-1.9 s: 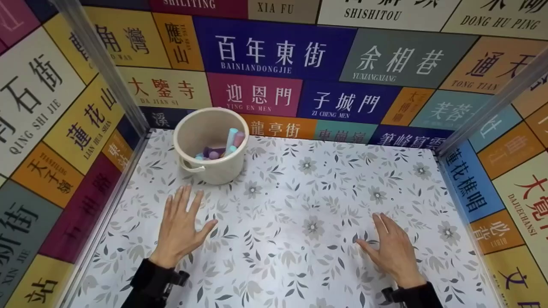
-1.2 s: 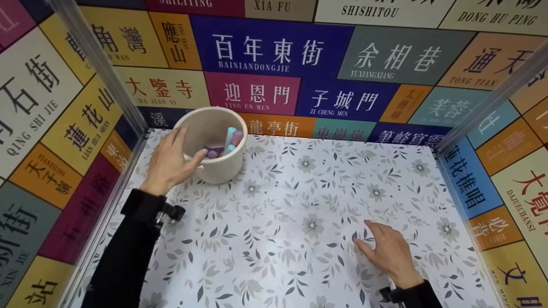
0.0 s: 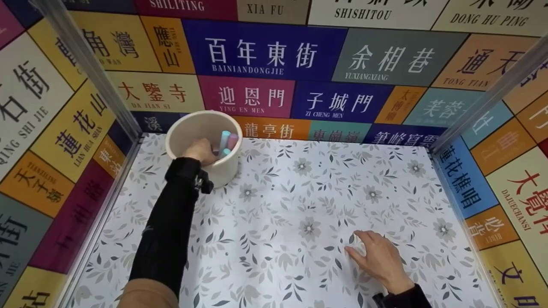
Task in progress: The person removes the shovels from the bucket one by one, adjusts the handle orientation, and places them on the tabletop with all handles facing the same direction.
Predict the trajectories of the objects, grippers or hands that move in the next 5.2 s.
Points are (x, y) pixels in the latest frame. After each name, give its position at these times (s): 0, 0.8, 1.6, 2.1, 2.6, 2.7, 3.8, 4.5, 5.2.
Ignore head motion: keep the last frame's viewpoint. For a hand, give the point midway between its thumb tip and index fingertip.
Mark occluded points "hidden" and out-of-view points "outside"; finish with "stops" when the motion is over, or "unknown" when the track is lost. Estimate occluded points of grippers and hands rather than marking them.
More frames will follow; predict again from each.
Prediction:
purple toy shovel with pink handle: hidden hidden hidden hidden (203, 144) (200, 144) (178, 185) (224, 192) (284, 198)
left hand: (221, 154) (217, 150) (212, 144) (212, 143) (204, 142) (200, 142) (171, 198) (214, 211) (271, 212)
right hand: (355, 236) (358, 236) (364, 237) (368, 237) (366, 236) (366, 235) (367, 238) (351, 226) (319, 188)

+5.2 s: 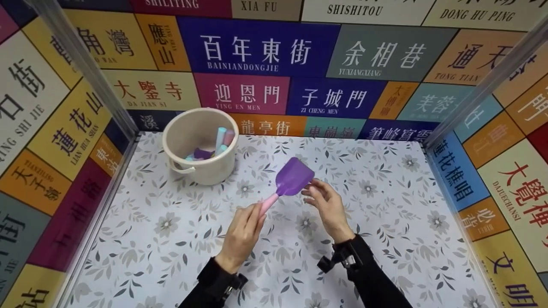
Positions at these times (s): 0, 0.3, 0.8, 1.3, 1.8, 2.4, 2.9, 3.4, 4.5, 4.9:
purple toy shovel with pink handle: (280, 192) (287, 197) (288, 197) (296, 197) (290, 200) (289, 201) (282, 202) (249, 203) (167, 224) (154, 229)
left hand: (268, 205) (276, 210) (278, 209) (282, 202) (291, 203) (289, 208) (282, 210) (250, 214) (171, 233) (160, 234)
right hand: (315, 181) (311, 175) (312, 176) (317, 177) (309, 182) (307, 185) (305, 188) (334, 205) (374, 219) (377, 222)

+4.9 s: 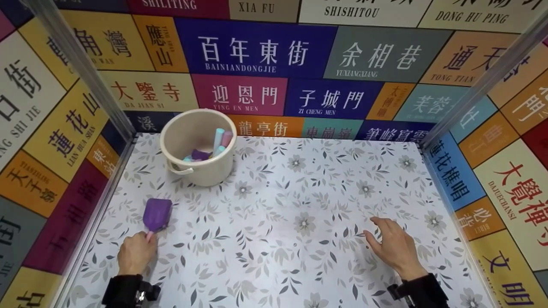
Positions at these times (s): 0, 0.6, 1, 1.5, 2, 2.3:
purple toy shovel with pink handle: (152, 230) (150, 233) (150, 232) (150, 233) (150, 216) (150, 216)
left hand: (158, 235) (155, 236) (155, 236) (156, 233) (169, 211) (177, 179)

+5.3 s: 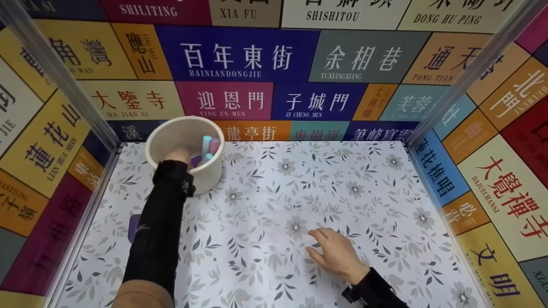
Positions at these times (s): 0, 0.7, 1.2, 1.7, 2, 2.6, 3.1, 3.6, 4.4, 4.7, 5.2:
light blue toy trowel: hidden hidden (175, 152) (174, 158) (176, 170) (179, 178) (228, 191) (265, 199) (285, 206) stops
right hand: (314, 236) (317, 234) (332, 230) (353, 226) (359, 225) (355, 219) (331, 202) (306, 190) (309, 188) (310, 187) (306, 191)

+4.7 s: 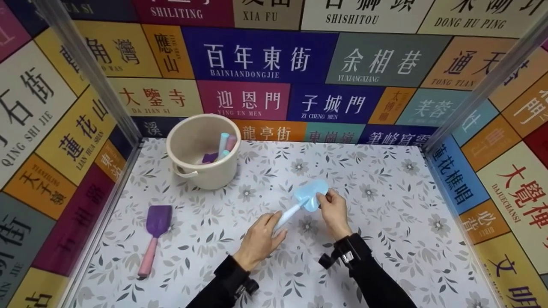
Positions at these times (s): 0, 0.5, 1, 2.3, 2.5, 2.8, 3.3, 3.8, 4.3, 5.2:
light blue toy trowel: (299, 204) (297, 206) (298, 208) (284, 208) (272, 208) (251, 208) (210, 216) (186, 222) (185, 228) (186, 231)
left hand: (288, 216) (294, 212) (295, 214) (285, 212) (273, 211) (252, 212) (216, 222) (194, 227) (193, 232) (194, 236)
right hand: (323, 187) (319, 191) (318, 194) (319, 192) (326, 197) (339, 206) (358, 212) (367, 215) stops

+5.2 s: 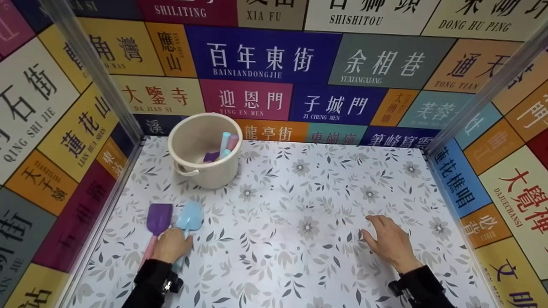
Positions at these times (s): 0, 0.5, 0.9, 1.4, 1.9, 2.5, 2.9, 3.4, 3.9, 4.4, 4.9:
light blue toy trowel: (187, 230) (186, 230) (198, 222) stops
left hand: (194, 235) (193, 232) (193, 209) (198, 167) (208, 144) (215, 147) (218, 156) (214, 161) (216, 157) (216, 156) (212, 148)
right hand: (370, 219) (368, 221) (367, 218) (362, 218) (342, 219) (313, 228) (308, 230) (307, 231) (310, 231) stops

